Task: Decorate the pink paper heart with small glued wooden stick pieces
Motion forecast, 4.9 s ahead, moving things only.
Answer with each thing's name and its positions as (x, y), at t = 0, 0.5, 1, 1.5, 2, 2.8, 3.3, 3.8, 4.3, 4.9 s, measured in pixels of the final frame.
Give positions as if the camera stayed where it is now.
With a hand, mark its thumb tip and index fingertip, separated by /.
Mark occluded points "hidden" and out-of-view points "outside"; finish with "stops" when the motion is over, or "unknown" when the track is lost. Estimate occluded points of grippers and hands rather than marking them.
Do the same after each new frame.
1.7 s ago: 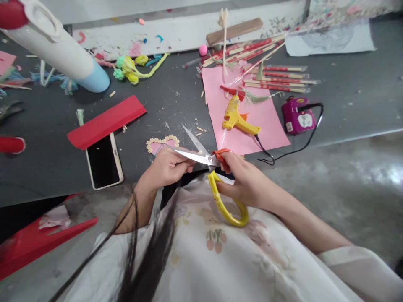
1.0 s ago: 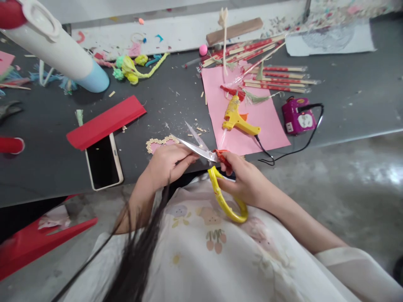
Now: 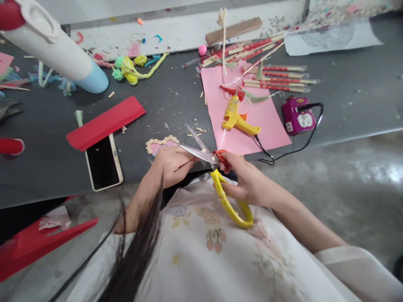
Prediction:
left hand: (198, 157)/(196, 166) (198, 156)/(197, 164) (199, 155)/(193, 167) (198, 159)/(197, 173) (200, 159)/(195, 173) (200, 157)/(200, 158) (201, 157)/(201, 169) (202, 157)/(198, 170) (201, 157)/(203, 157) (198, 159)/(201, 171)
right hand: (215, 184)/(218, 167) (218, 184)/(219, 169) (220, 185)/(219, 165) (218, 185)/(220, 167) (220, 185)/(225, 172) (220, 182)/(220, 161) (219, 185)/(226, 169) (221, 184)/(229, 171) (219, 185)/(224, 169) (218, 186)/(224, 167)

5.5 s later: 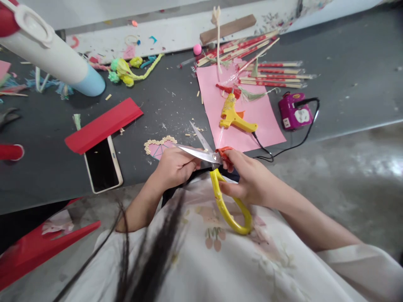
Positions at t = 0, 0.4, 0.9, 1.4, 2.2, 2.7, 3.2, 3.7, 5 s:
yellow and red handled scissors: (215, 164) (215, 162) (217, 164) (218, 165) (216, 164) (217, 167) (217, 168) (220, 166) (214, 151)
left hand: (196, 157)/(200, 167) (202, 155)/(202, 159) (200, 156)/(201, 168) (199, 157)/(201, 170) (203, 156)/(198, 169) (201, 162)/(210, 165) (200, 162)/(207, 169) (205, 157)/(208, 168) (200, 143)/(201, 153)
right hand: (217, 183)/(220, 166) (218, 180)/(223, 164) (218, 182)/(225, 167) (220, 187)/(226, 169) (218, 184)/(224, 169) (220, 190)/(222, 168) (218, 187)/(219, 161) (220, 188)/(221, 158) (214, 172)/(216, 146)

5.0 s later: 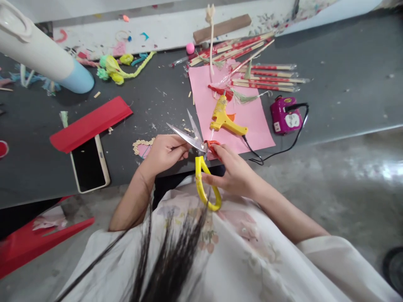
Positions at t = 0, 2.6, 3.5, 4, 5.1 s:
yellow and red handled scissors: (201, 154) (180, 123) (199, 156) stops
left hand: (187, 146)/(188, 156) (198, 165)/(216, 162) (176, 150)/(187, 147) (178, 149)/(189, 150) (179, 150)/(191, 151)

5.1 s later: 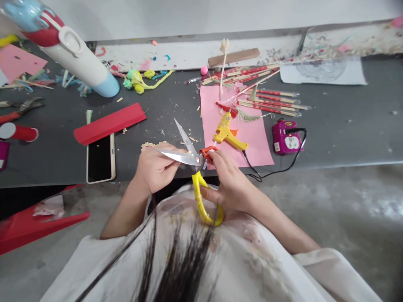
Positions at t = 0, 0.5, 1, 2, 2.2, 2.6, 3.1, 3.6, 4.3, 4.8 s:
yellow and red handled scissors: (198, 166) (198, 159) (188, 135) (188, 133) (192, 135) (193, 152) (196, 158) stops
left hand: (182, 155)/(192, 158) (182, 147)/(187, 149) (236, 167)/(240, 156) (229, 156)/(232, 152) (194, 149)/(206, 134) (177, 145)/(182, 139) (174, 151)/(184, 151) (175, 154)/(182, 161) (174, 154)/(177, 163) (179, 151)/(181, 158)
right hand: (197, 186)/(201, 156) (197, 177)/(200, 158) (200, 152)/(196, 151) (205, 146)/(200, 139) (190, 151)/(194, 153) (193, 169)/(199, 148) (193, 179)/(202, 149) (190, 183)/(203, 149) (191, 185)/(198, 153) (196, 174)/(198, 157)

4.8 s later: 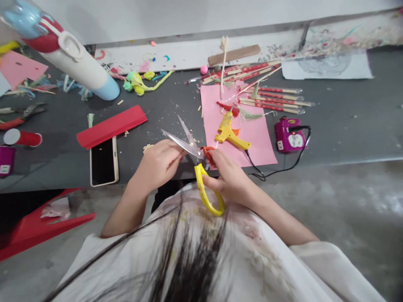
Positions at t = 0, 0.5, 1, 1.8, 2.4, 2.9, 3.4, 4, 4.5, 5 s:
yellow and red handled scissors: (200, 160) (197, 140) (192, 134) (196, 146) (199, 153) (198, 158) (201, 153) (207, 134) (203, 136) (202, 143)
left hand: (181, 153)/(183, 160) (247, 190)/(256, 163) (235, 163)/(234, 158) (192, 142)/(202, 130) (179, 145)/(185, 148) (177, 150)/(186, 150) (182, 143)/(184, 141) (201, 155)/(201, 149) (194, 152)/(194, 160) (188, 139)/(186, 131)
right hand: (199, 176)/(201, 158) (217, 155)/(208, 161) (219, 155)/(209, 153) unknown

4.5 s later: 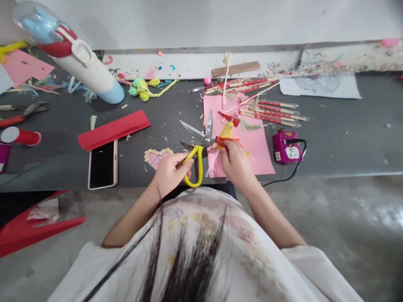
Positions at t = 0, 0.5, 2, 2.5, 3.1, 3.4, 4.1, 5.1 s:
yellow and red handled scissors: (205, 144) (205, 151) (213, 157) (210, 158) (207, 157) (207, 155) (209, 148) (213, 138)
short wooden stick: hidden hidden (195, 141) (198, 147) (197, 146) (195, 144) (190, 138) (204, 152)
left hand: (196, 160)/(196, 167) (192, 147)/(189, 138) (196, 145)/(195, 148) (198, 149)/(197, 154) (197, 148)/(192, 156) (196, 145)/(192, 156) (190, 138)/(192, 142) (205, 153)/(207, 155)
right hand: (222, 148)/(217, 144) (208, 158)/(214, 159) (222, 176)/(200, 167) (213, 181)/(203, 170) (206, 175)/(200, 170) (206, 171)/(202, 169) (210, 157)/(208, 161) (211, 156)/(215, 150)

